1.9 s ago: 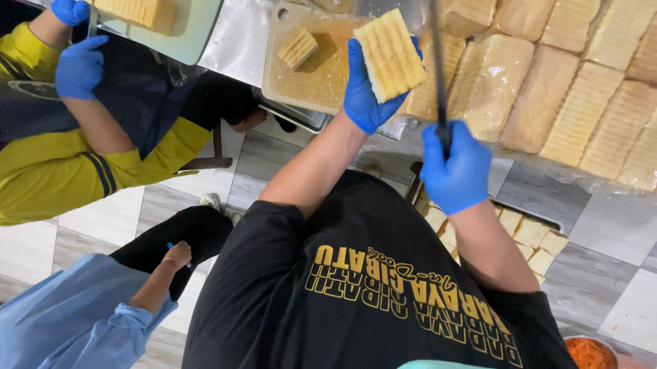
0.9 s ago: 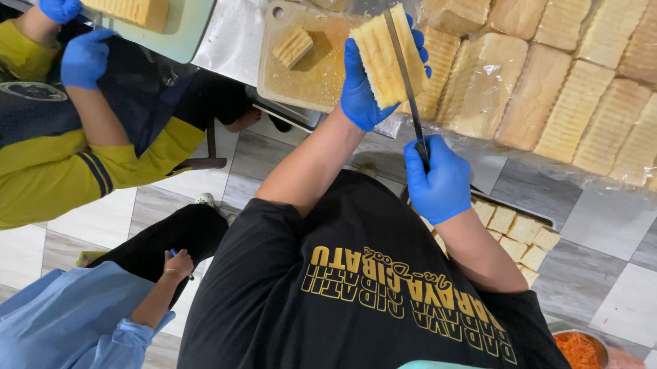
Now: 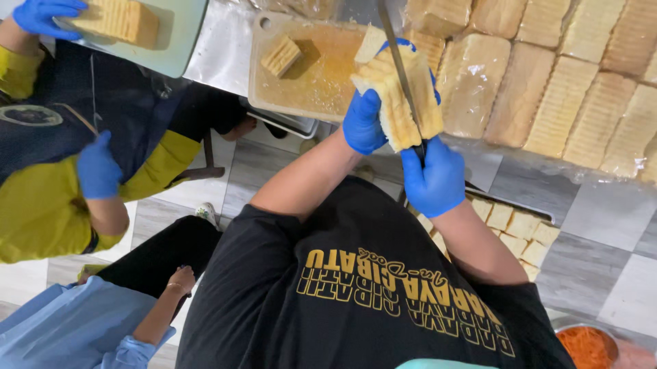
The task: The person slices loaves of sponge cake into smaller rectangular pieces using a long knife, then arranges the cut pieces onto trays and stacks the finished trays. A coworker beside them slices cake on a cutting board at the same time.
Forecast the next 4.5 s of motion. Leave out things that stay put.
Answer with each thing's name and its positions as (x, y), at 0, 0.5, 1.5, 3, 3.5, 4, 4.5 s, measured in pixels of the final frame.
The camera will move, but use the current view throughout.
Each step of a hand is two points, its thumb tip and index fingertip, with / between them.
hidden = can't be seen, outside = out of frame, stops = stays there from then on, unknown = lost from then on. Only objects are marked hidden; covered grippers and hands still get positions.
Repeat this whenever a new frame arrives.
long black-handled knife: (404, 87) (427, 170) (426, 84) (484, 111) (448, 91) (461, 75) (492, 77)
ridged sponge cake piece: (400, 97) (416, 119) (437, 128) (395, 41) stops
brown-crusted sponge cake piece: (281, 56) (281, 56) (281, 56) (281, 56) (327, 69) (425, 101) (426, 94)
left hand: (369, 97)/(404, 59) (410, 144)/(426, 80) (433, 158)/(445, 97) (355, 42)/(336, 41) (331, 91)/(324, 62) (369, 85)/(391, 73) (383, 78)/(431, 72)
right hand: (406, 150)/(411, 146) (415, 175)/(420, 162) (419, 167)/(417, 145) (457, 166)/(448, 156) (424, 146)/(420, 134) (434, 109)/(435, 94) (465, 111)/(456, 104)

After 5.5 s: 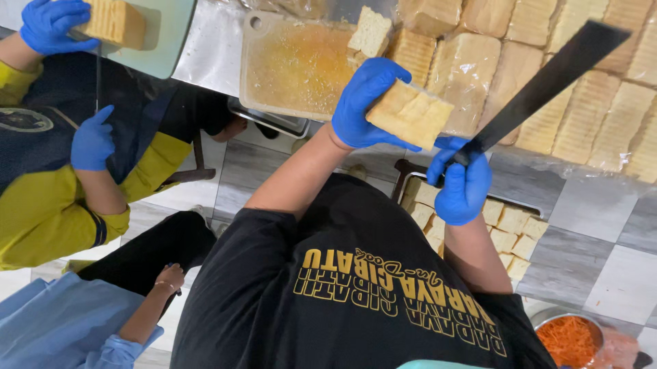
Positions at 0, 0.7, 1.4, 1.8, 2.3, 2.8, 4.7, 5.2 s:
long black-handled knife: (529, 99) (433, 96) (404, 95) (415, 87) (428, 88) (434, 118) (472, 110) (375, 159)
brown-crusted sponge cake piece: (410, 114) (390, 77) (396, 87) (408, 103) (421, 116) (436, 131) (348, 41) (327, 48)
left hand: (416, 149)/(394, 72) (351, 70)/(391, 48) (365, 97)/(379, 44) (383, 118)/(388, 60) (396, 134)/(403, 76) (421, 181)/(430, 99) (357, 27)/(337, 28) (386, 57)/(371, 47)
right hand: (454, 161)/(447, 139) (421, 167)/(416, 161) (408, 175)/(407, 165) (408, 167)/(413, 160) (415, 168)/(423, 153) (417, 180)/(417, 162) (444, 170)/(440, 158) (388, 187)/(391, 181)

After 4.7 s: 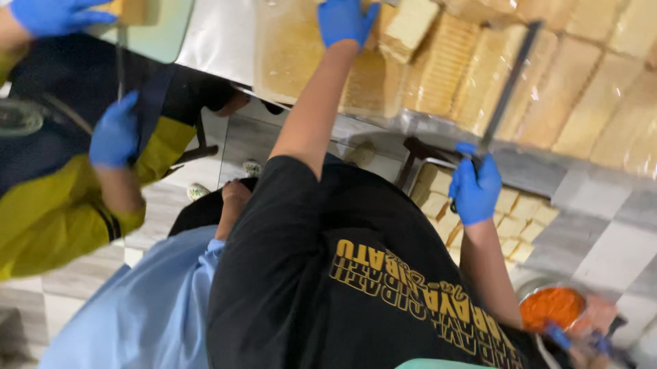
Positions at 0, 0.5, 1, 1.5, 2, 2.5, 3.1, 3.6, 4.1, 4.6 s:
long black-handled knife: (503, 100) (391, 141) (387, 128) (430, 169) (447, 113) (463, 95) (464, 71) (461, 78) (410, 77) (420, 71)
brown-crusted sponge cake piece: (380, 23) (353, 28) (365, 29) (380, 30) stops
ridged sponge cake piece: hidden hidden hidden hidden hidden (323, 75) (417, 97) (380, 64) (389, 59) (410, 80)
left hand: outside (410, 32)/(394, 20) outside/(352, 3) (384, 82)/(382, 63) (325, 77)/(320, 44) (336, 87)/(327, 64) (393, 113)/(389, 49) (353, 50)/(386, 29) (355, 68)/(391, 13) (395, 89)/(412, 36)
right hand: (467, 162)/(463, 148) (402, 170)/(406, 165) (398, 163)/(401, 158) (421, 167)/(419, 161) (434, 155)/(430, 149) (441, 144)/(437, 136) (436, 110)/(442, 78) (441, 129)/(436, 102) (422, 150)/(430, 141) (425, 138)/(429, 127)

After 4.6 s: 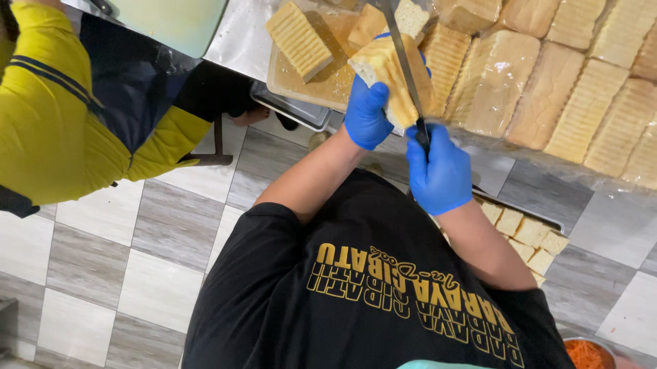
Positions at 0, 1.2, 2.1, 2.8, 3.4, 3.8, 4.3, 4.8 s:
long black-handled knife: (408, 77) (412, 86) (505, 99) (476, 94) (452, 63) (437, 54) (416, 59) (398, 27)
ridged sponge cake piece: (393, 80) (431, 129) (389, 88) (383, 84) hidden hidden hidden hidden
ridged sponge cake piece: (312, 60) (312, 60) (312, 60) (324, 63) (411, 99) (407, 93) (386, 50) (336, 17)
left hand: (377, 87)/(399, 44) (442, 158)/(441, 93) (385, 79)/(365, 73) (331, 74)/(311, 51) (366, 90)/(392, 75) (384, 92)/(416, 74) (362, 54)/(408, 29) (352, 45)/(391, 8)
right hand: (413, 143)/(417, 133) (418, 153)/(414, 131) (467, 154)/(455, 149) (445, 149)/(434, 146) (414, 105)/(424, 91) (424, 93)/(429, 84) (413, 145)/(417, 138) (385, 108)/(390, 104)

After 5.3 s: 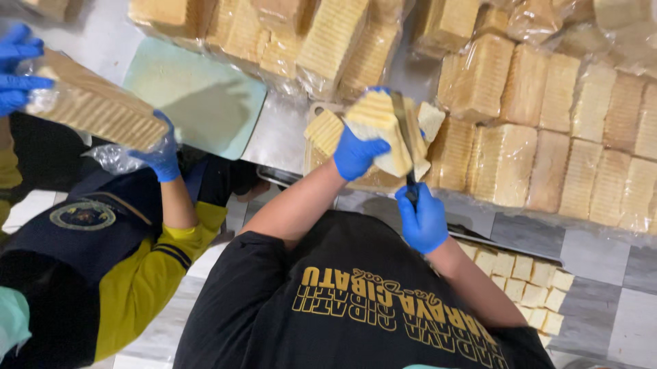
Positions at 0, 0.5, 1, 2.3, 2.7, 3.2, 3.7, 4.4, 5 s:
long black-handled knife: (406, 141) (431, 138) (411, 132) (498, 199) (489, 179) (417, 152) (423, 154) (424, 149) (435, 150)
ridged sponge cake piece: (387, 131) (420, 160) (402, 163) (413, 163) (405, 159) stops
ridged sponge cake piece: (330, 138) (330, 138) (330, 138) (330, 138) (330, 138) (330, 138) (321, 131) (349, 133) (359, 152)
ridged sponge cake piece: (319, 123) (319, 123) (319, 123) (319, 123) (319, 123) (319, 123) (308, 109) (312, 116) (318, 118)
left hand: (390, 150)/(390, 100) (426, 192)/(439, 131) (412, 189)/(421, 128) (415, 159)/(399, 162) (401, 171)/(382, 156) (332, 148)/(323, 119) (323, 141)/(318, 122) (350, 149)/(339, 130) (337, 140)/(362, 133)
right hand: (402, 190)/(403, 182) (419, 202)/(417, 190) (403, 192)/(399, 175) (460, 235)/(461, 222) (455, 222)/(452, 207) (404, 201)/(403, 185) (406, 202)/(405, 187) (409, 202)/(407, 188) (392, 197)/(405, 177)

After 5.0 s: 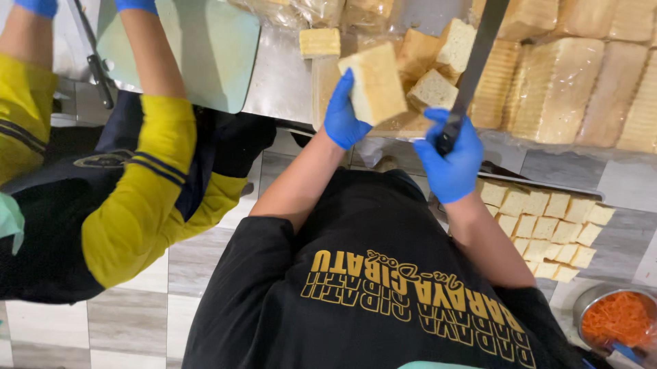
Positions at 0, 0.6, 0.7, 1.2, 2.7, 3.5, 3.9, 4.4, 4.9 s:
long black-handled knife: (472, 72) (462, 47) (466, 51) (409, 75) (436, 96) (478, 106) (466, 104) (452, 91) (456, 57)
ridged sponge cake piece: (374, 84) (402, 85) (394, 79) (393, 71) (435, 120) (379, 106) (392, 96) (392, 96) hidden
ridged sponge cake piece: (319, 42) (319, 42) (319, 42) (319, 42) (319, 42) (319, 42) (319, 42) (334, 67) (406, 89)
left hand: (348, 71)/(378, 59) (366, 65)/(416, 54) (362, 63)/(404, 50) (368, 69)/(399, 44) (442, 162)/(447, 86) (388, 100)/(374, 80) (368, 70)/(354, 44) (326, 71)/(327, 52) (362, 75)/(396, 62)
right hand: (415, 138)/(432, 111) (430, 86)/(434, 82) (435, 101)/(439, 101) (416, 143)/(424, 141) (426, 151)/(421, 131) (456, 163)/(451, 153) (449, 160)/(444, 149) (433, 145)/(427, 130) (423, 88)/(425, 83)

